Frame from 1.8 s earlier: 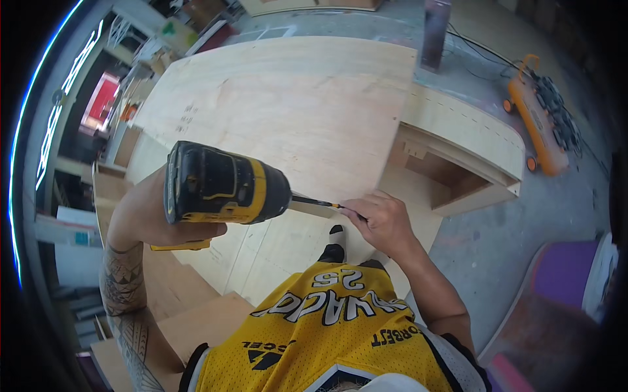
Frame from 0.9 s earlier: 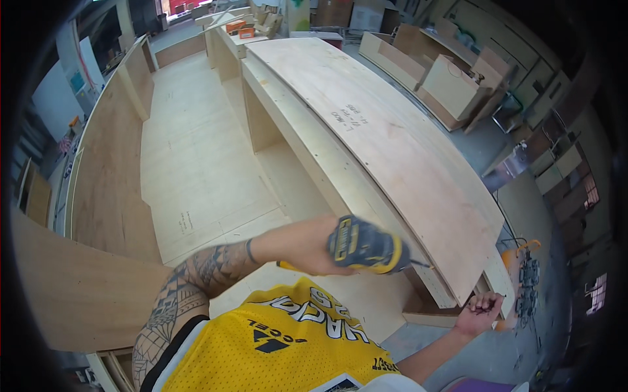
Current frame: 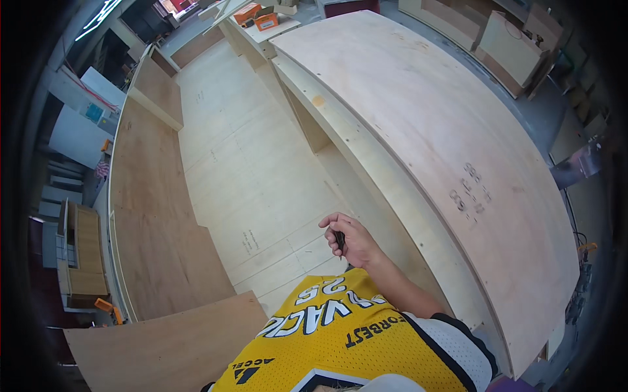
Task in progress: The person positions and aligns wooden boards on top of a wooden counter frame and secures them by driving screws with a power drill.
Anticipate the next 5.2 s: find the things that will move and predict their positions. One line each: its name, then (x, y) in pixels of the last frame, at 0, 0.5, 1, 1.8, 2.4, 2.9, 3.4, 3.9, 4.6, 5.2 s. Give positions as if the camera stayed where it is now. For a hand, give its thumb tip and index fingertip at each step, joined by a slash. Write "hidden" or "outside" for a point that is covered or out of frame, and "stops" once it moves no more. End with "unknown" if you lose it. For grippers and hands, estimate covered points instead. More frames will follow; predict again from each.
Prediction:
yellow and black cordless drill: (279, 283) (234, 243) (209, 217) (210, 149) (215, 111) (231, 108) (219, 43) (246, 6) (262, 5) (258, 3)
handful of black screws: (339, 240) (286, 197) (250, 118) outside (257, 11) (251, 9) (251, 9) (251, 9) hidden hidden
long narrow wooden strip: hidden hidden hidden hidden hidden hidden hidden hidden (383, 150) (425, 201)
left hand: (288, 311)/(284, 308) (258, 286)/(258, 286) (219, 227)/(220, 229) (216, 165)/(215, 168) (216, 122)/(215, 125) (227, 120)/(228, 120) (219, 57)/(231, 53) (259, 11)/(265, 6) (274, 9)/(275, 10) (337, 90)/(355, 64)
right hand: (332, 226)/(321, 223) (279, 179)/(274, 189) (253, 101)/(245, 108) outside (257, 13)/(263, 11) outside (154, 15)/(182, 8) (140, 44)/(175, 26) (394, 189)/(426, 204) (417, 200)/(460, 212)

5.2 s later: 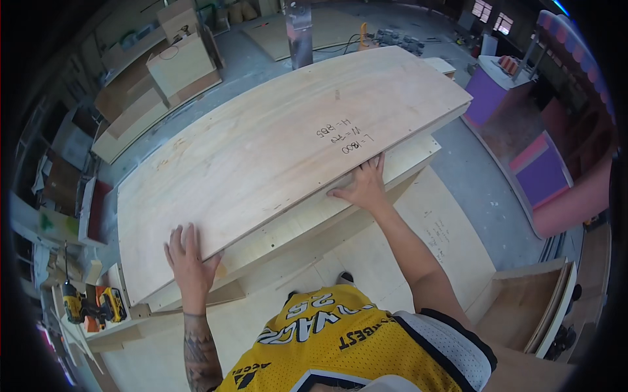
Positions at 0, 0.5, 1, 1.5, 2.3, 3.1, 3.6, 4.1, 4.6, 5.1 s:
large plywood sheet with handwritten measurements: (285, 157) (277, 142) (277, 154) (280, 159) (273, 152) (260, 142) (265, 149) (255, 135) (254, 116) (258, 111)
long narrow wooden strip: (329, 186) (328, 184) (333, 210) (339, 217) (333, 208) (309, 193) (306, 183) (298, 212) (282, 177) (284, 162)
left hand: (211, 255)/(189, 226) (187, 249)/(182, 218) (199, 263)/(192, 231) (199, 278)/(190, 244) (201, 276)/(186, 242) (179, 243)/(170, 214) (197, 246)/(189, 218) (184, 234)/(174, 205) (165, 208)/(158, 186) (180, 184)/(168, 168)
right hand: (332, 192)/(348, 153) (336, 192)/(361, 165) (346, 219)/(370, 194) (353, 219)/(381, 196) (382, 193)/(373, 178) (349, 193)/(345, 164) (345, 164)/(350, 149) (325, 195)/(330, 164) (303, 166)/(306, 146) (299, 162)/(288, 150)

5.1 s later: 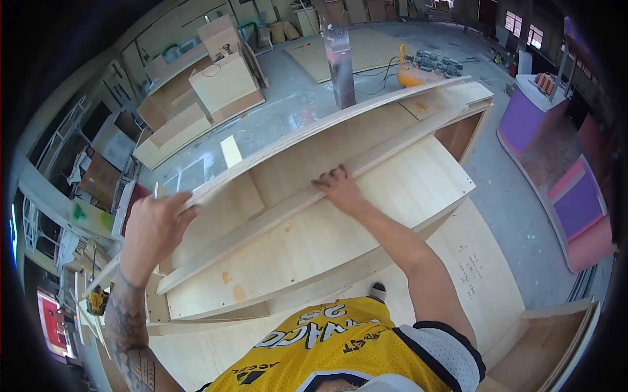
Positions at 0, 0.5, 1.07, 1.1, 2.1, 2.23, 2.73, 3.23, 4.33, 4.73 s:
large plywood sheet with handwritten measurements: (285, 142) (301, 131) (250, 184) (247, 189) (251, 185) (246, 186) (268, 250) (302, 187) (335, 196) (355, 190)
long narrow wooden strip: (309, 194) (300, 178) hidden hidden hidden hidden (225, 188) (225, 188) hidden hidden
left hand: (197, 215)/(187, 198) (211, 208)/(198, 192) (254, 203)/(233, 200) (256, 209)/(235, 208) (180, 286)/(153, 253) (169, 305)/(139, 265) (235, 340)/(216, 313) (251, 264)/(245, 239) (284, 280)/(288, 258) (286, 281)/(290, 257)
right hand: (326, 193)/(316, 181) (314, 185)/(307, 167) (306, 153)/(303, 140) (301, 155)/(299, 142) (376, 107)/(361, 100) (392, 112)/(375, 102) unknown

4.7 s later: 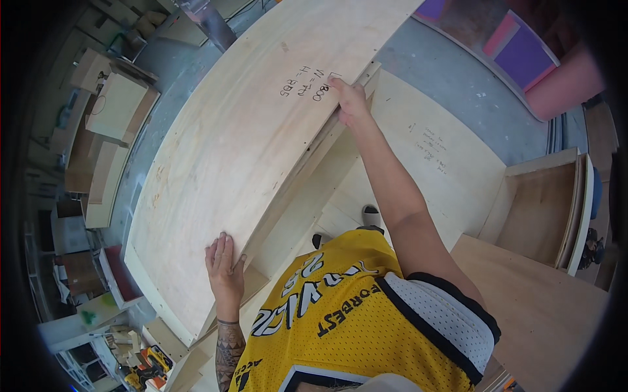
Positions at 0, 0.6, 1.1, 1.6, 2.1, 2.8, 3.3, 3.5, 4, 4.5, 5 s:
yellow and black cordless drill: (145, 370) (145, 370) (145, 370) (145, 370) (145, 370) (145, 370) (145, 370) (145, 370) (126, 354) (199, 166) (228, 135)
large plywood sheet with handwritten measurements: (250, 137) (254, 129) (253, 124) (255, 125) (262, 127) (253, 137) (234, 163) (240, 167) (256, 157) (259, 123) (264, 110)
left hand: (242, 260)/(229, 237) (238, 262)/(226, 239) (239, 262)/(226, 240) (241, 261)/(227, 238) (242, 260)/(227, 238) (246, 256)/(230, 238) (164, 332)/(152, 349) (153, 374)/(155, 380) (128, 348)/(121, 338) (219, 194)/(211, 180) (237, 173)/(233, 157)
right hand: (330, 77)/(331, 77) (321, 80)/(320, 82) (319, 83)/(321, 87) (326, 80)/(335, 75) (326, 83)/(341, 79) (328, 78)/(338, 75) (360, 58)/(361, 61) (360, 67)/(357, 70) (350, 73)/(356, 81) (333, 80)/(342, 89) (333, 79)/(342, 89)

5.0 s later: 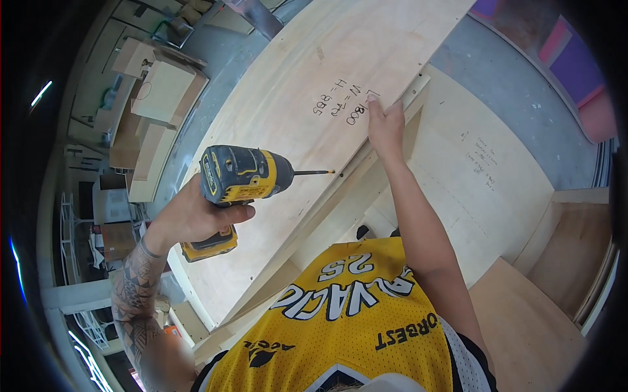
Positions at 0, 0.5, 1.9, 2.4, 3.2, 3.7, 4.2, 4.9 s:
yellow and black cordless drill: (238, 181) (254, 152) (264, 134) (266, 139) (254, 153) (224, 194) (216, 246) (225, 237)
large plywood sheet with handwritten measurements: (294, 127) (302, 116) (308, 106) (312, 111) (291, 119) (289, 134) (280, 144) (276, 147)
left hand: (249, 217)/(250, 194) (247, 189)/(257, 169) (246, 177)/(254, 162) (246, 176)/(260, 161) (244, 189)/(254, 170) (237, 221)/(241, 200) (239, 266)/(239, 251) (247, 258)/(245, 242)
right hand: (371, 96)/(382, 106) (372, 96)/(384, 105) (328, 124)/(326, 106) (328, 127)/(327, 109) (329, 128)/(327, 110) (352, 160)/(336, 135) (356, 159)/(342, 139) (352, 155)/(339, 136)

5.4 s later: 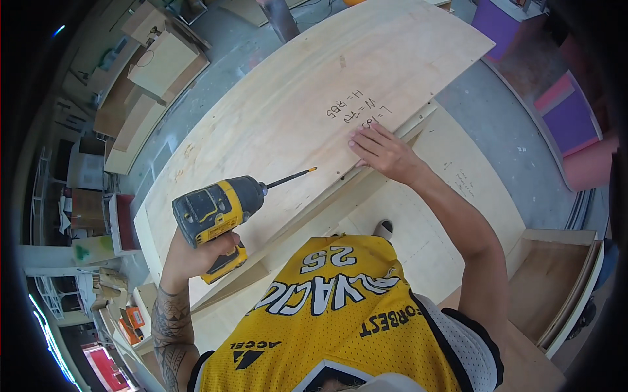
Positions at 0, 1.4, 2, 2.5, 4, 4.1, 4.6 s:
yellow and black cordless drill: (216, 216) (248, 190) (268, 157) (295, 129) (233, 139) stops
large plywood sheet with handwritten measurements: (289, 132) (292, 133) (306, 118) (315, 110) (298, 122) stops
left hand: (233, 240)/(231, 223) (256, 222)/(255, 197) (259, 190)/(269, 168) (277, 168)/(284, 148) (234, 168)/(245, 161) (235, 168)/(245, 162) (235, 166)/(247, 157)
right hand: (361, 164)/(354, 143) (361, 167)/(355, 144) (321, 186)/(361, 138) (324, 183)/(362, 139) (356, 133)/(392, 114) (357, 132)/(394, 114) (362, 132)/(397, 115)

